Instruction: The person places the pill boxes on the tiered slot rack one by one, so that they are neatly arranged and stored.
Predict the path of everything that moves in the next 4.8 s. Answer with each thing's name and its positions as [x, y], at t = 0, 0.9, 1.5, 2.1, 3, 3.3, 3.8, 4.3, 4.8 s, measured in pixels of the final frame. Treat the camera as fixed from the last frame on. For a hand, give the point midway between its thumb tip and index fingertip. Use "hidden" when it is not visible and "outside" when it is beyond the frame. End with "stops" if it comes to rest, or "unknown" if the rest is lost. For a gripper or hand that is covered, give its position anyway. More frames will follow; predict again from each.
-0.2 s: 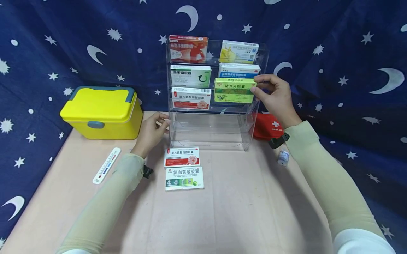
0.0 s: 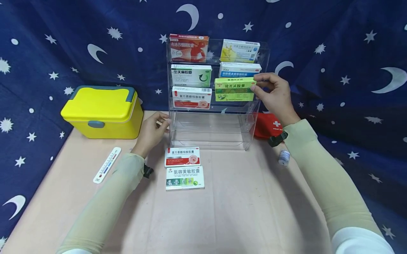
lime green pill box: [235, 90] [236, 97] stops
white and green pill box: [185, 178] [185, 178] [185, 178] [185, 178] [186, 184] [185, 184] [187, 179] [187, 182] [193, 150]
right hand: [258, 81] [258, 91] [247, 107] [201, 172] [203, 177] [204, 180] [206, 175] [208, 180] [217, 150]

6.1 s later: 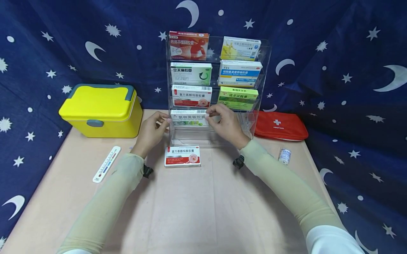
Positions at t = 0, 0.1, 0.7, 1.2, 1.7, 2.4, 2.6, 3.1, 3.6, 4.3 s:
red and white pill box: [182, 156] [182, 156] [182, 156] [180, 162] [181, 162] [182, 158] [181, 159] [184, 157] [231, 112] [231, 115]
right hand: [210, 115] [210, 116] [208, 145] [199, 159] [198, 158] [199, 155] [199, 158] [204, 157] [254, 110] [252, 111]

